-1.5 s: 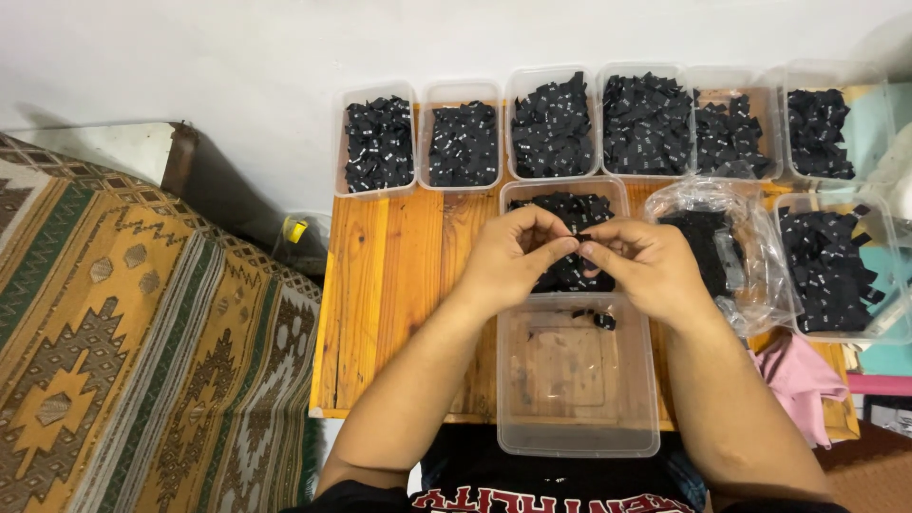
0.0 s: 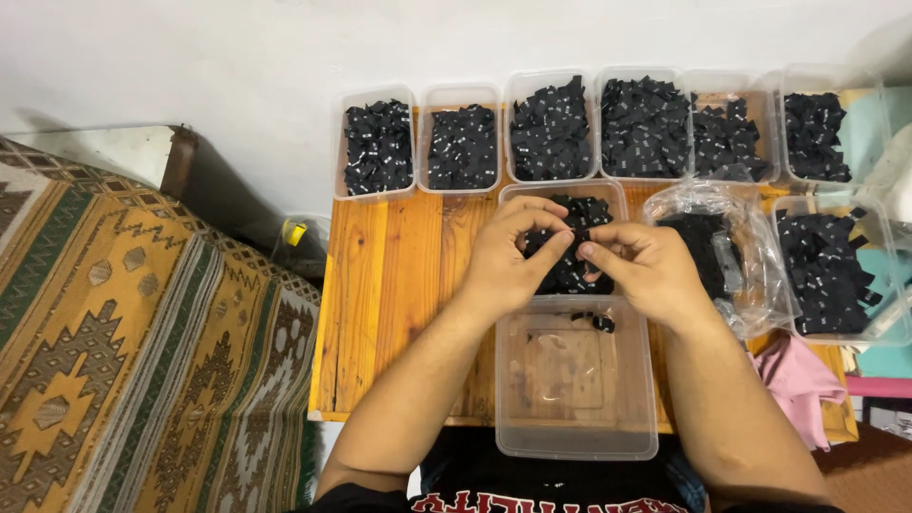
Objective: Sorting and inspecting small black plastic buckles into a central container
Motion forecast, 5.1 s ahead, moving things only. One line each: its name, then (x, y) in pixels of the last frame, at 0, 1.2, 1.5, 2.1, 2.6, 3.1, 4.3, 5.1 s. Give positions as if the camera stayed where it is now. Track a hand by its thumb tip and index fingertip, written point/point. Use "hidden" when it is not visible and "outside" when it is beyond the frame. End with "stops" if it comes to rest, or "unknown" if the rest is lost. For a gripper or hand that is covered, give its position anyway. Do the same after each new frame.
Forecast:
left hand: (569, 234)/(568, 231) (561, 232)/(564, 218) (568, 236)/(567, 233) (574, 248)/(573, 239) (577, 247)/(578, 240) (566, 236)/(567, 222) (564, 239)/(565, 241) (551, 228)/(552, 219)
right hand: (584, 249)/(579, 237) (586, 252)/(584, 240) (583, 254)/(580, 242) (588, 253)/(585, 219) (584, 257)/(586, 210) (585, 254)/(589, 209) (581, 262)/(598, 186) (582, 262)/(597, 189)

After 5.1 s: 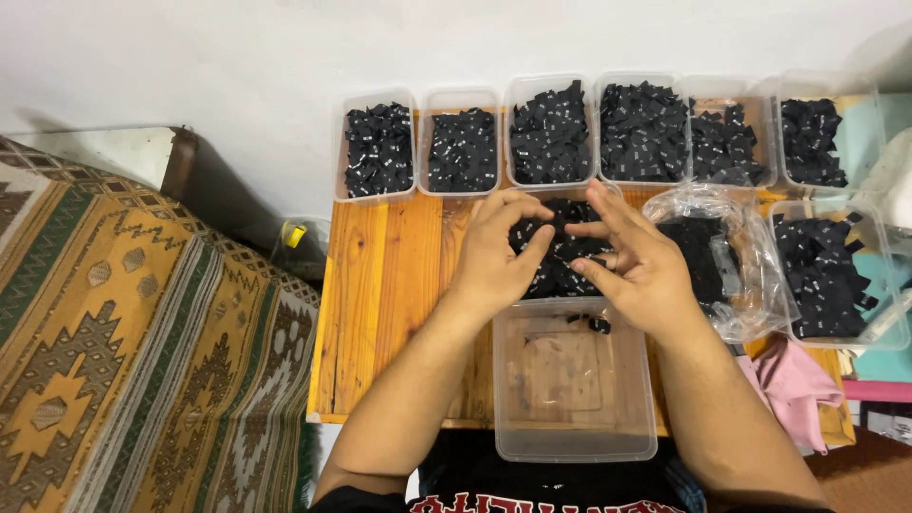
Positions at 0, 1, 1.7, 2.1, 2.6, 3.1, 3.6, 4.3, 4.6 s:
left hand: (548, 231)/(550, 223) (572, 261)/(570, 252) (579, 266)/(580, 245) (582, 261)/(575, 240) (597, 264)/(587, 251) (592, 261)/(582, 249) (551, 248)/(556, 219) (574, 290)/(568, 290) (574, 290)/(566, 290)
right hand: (579, 265)/(595, 192) (584, 265)/(597, 192) (602, 246)/(625, 172) (591, 255)/(610, 179) (595, 249)/(622, 175) (605, 237)/(638, 171) (600, 308)/(578, 298) (602, 323)/(602, 334) (602, 321)/(603, 329)

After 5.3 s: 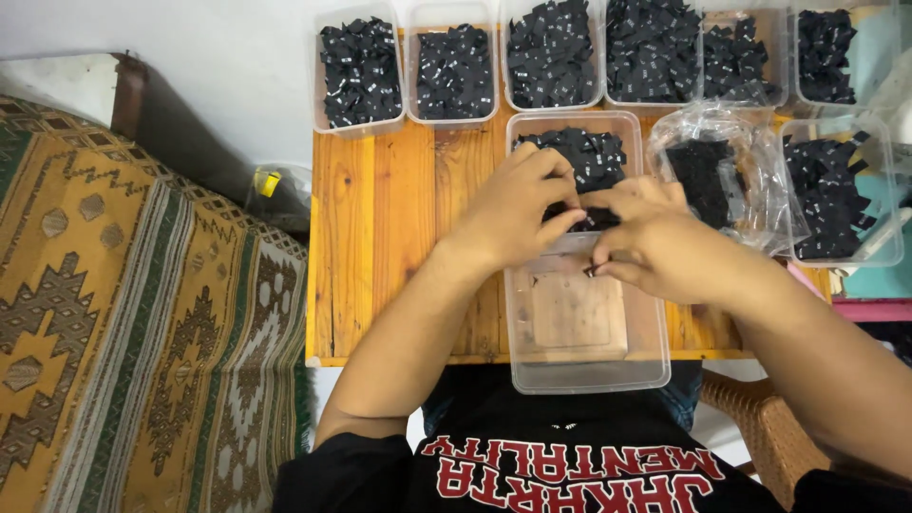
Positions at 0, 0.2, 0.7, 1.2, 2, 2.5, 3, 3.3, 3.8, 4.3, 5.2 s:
small black buckle piece: (590, 269) (600, 251) (587, 217) (620, 203) hidden hidden hidden hidden hidden hidden hidden
small black buckle piece: (598, 265) (598, 265) (598, 265) (598, 265) (598, 265) (591, 270) (582, 276) (590, 218) (585, 195) stops
left hand: (582, 213)/(570, 210) (593, 244)/(583, 237) (574, 204)/(574, 195) (566, 189)/(570, 159) (571, 186)/(581, 164) (569, 185)/(583, 152) (562, 182)/(573, 157) (582, 234)/(588, 178) (573, 212)/(580, 171) (572, 209)/(571, 175) (569, 203)/(567, 172)
right hand: (601, 274)/(603, 265) (605, 262)/(607, 250) (595, 240)/(591, 217) (627, 214)/(619, 187) (595, 233)/(599, 214) (597, 284)/(593, 290) (579, 282)/(573, 266) (605, 220)/(605, 188) (607, 207)/(605, 174) (607, 203)/(612, 176) (626, 180)/(620, 167)

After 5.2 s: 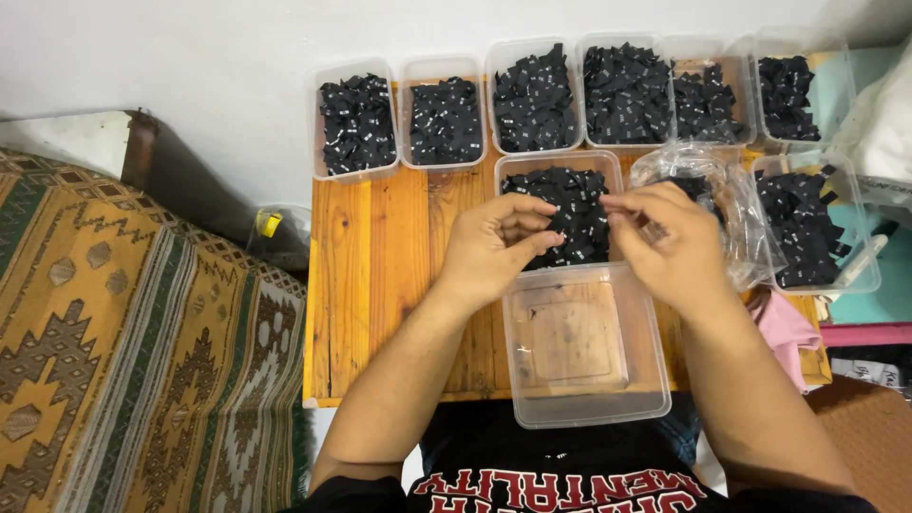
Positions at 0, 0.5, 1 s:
right hand: (609, 216)/(603, 204) (580, 237)/(579, 229) (595, 229)/(594, 220)

